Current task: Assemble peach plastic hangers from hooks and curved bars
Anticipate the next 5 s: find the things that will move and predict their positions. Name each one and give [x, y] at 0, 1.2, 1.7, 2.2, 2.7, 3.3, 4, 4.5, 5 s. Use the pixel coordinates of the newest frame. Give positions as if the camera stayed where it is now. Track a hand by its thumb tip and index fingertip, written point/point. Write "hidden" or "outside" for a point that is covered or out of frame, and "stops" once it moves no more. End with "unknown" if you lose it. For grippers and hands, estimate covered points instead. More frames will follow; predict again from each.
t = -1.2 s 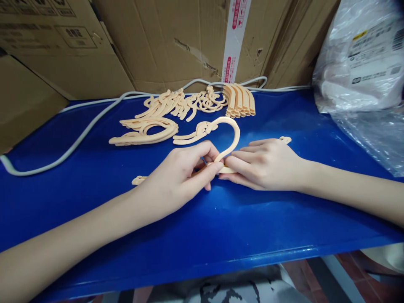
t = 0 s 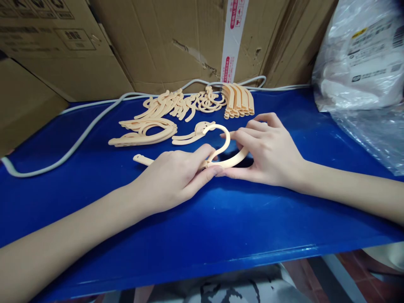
peach plastic folding hanger: [219, 162] [220, 167] [220, 167] [219, 168] [218, 168] stops
left hand: [218, 168]/[209, 167] [221, 175]/[210, 172] [221, 177]/[211, 172] [221, 176]/[210, 172] [218, 177]/[209, 170] [214, 177]/[210, 171] [211, 180]/[210, 173] [207, 180]/[211, 173] [205, 179]/[210, 172]
right hand: [217, 173]/[230, 147] [218, 182]/[214, 145] [218, 184]/[213, 145] [218, 183]/[212, 146] [217, 183]/[212, 147] stops

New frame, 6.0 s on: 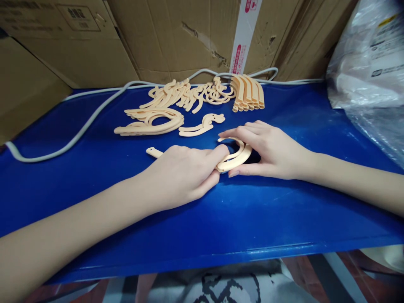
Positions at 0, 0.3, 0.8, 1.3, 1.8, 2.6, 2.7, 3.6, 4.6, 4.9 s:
peach plastic folding hanger: [227, 164] [227, 163] [228, 164] [227, 164] [228, 164] [228, 165] [227, 166] [227, 168] [234, 182] [232, 177]
left hand: [215, 170]/[218, 163] [216, 169]/[218, 164] [219, 170]/[220, 163] [221, 171]/[219, 163] [222, 170]/[220, 164] [219, 172]/[219, 165] [219, 172]/[219, 165] [217, 173]/[221, 165] [212, 175]/[225, 176] [219, 166]/[223, 160]
right hand: [228, 179]/[220, 141] [228, 179]/[220, 141] [229, 179]/[220, 138] [227, 177]/[221, 137] [227, 176]/[222, 138] [230, 177]/[220, 142] [229, 172]/[220, 142] [230, 165]/[227, 150] [231, 160]/[242, 154] [231, 158]/[234, 150]

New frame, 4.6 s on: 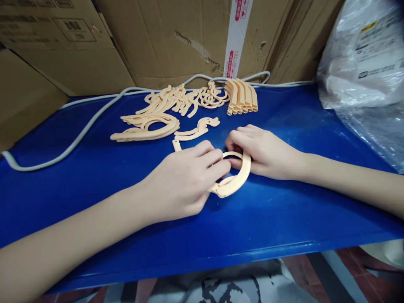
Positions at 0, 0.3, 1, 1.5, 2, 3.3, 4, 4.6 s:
peach plastic folding hanger: [227, 185] [226, 180] [221, 171] [223, 173] [224, 176] [227, 173] [225, 171] [222, 168]
left hand: [206, 179]/[219, 179] [213, 170]/[217, 164] [205, 165]/[207, 160] [206, 161]/[209, 160] [209, 168]/[210, 164] [209, 170]/[214, 166] [228, 185]/[215, 169] [220, 178]/[209, 163]
right hand: [224, 164]/[235, 157] [225, 162]/[228, 153] [224, 162]/[223, 154] stops

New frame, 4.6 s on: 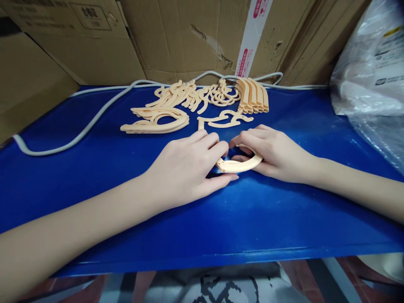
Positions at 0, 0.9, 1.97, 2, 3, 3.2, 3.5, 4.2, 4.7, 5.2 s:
peach plastic folding hanger: [232, 166] [233, 169] [235, 175] stops
left hand: [231, 175]/[220, 159] [246, 180]/[226, 166] [224, 161]/[226, 162] [224, 161]/[226, 162] [232, 163]/[226, 161] stops

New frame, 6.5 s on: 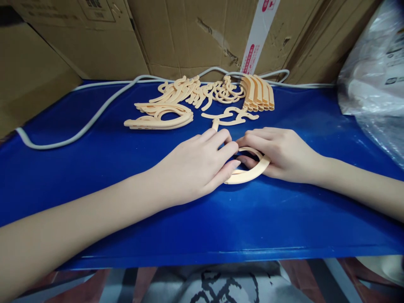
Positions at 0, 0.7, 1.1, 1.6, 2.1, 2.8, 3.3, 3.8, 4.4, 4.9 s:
right hand: [241, 159]/[238, 155] [241, 159]/[239, 156] [240, 159]/[241, 157] [241, 154]/[243, 148] [247, 144]/[246, 144] [248, 147]/[245, 149] [249, 149]/[244, 150] stops

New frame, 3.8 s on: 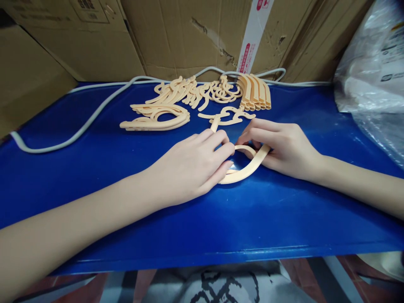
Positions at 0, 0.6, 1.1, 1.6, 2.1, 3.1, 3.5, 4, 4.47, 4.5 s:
left hand: [233, 162]/[229, 158] [233, 163]/[231, 157] [235, 164]/[231, 157] [235, 164]/[230, 157] [234, 165]/[231, 157] [239, 164]/[236, 166] [248, 186]/[235, 171] [241, 181]/[231, 180] [238, 180]/[228, 178] [238, 179]/[228, 178]
right hand: [243, 148]/[238, 150] [243, 148]/[237, 150] [242, 148]/[237, 150] [242, 147]/[236, 150] [248, 142]/[238, 147] [252, 137]/[240, 141] [251, 141]/[240, 141] [249, 142]/[237, 140] [245, 139]/[240, 129] [245, 140]/[239, 127]

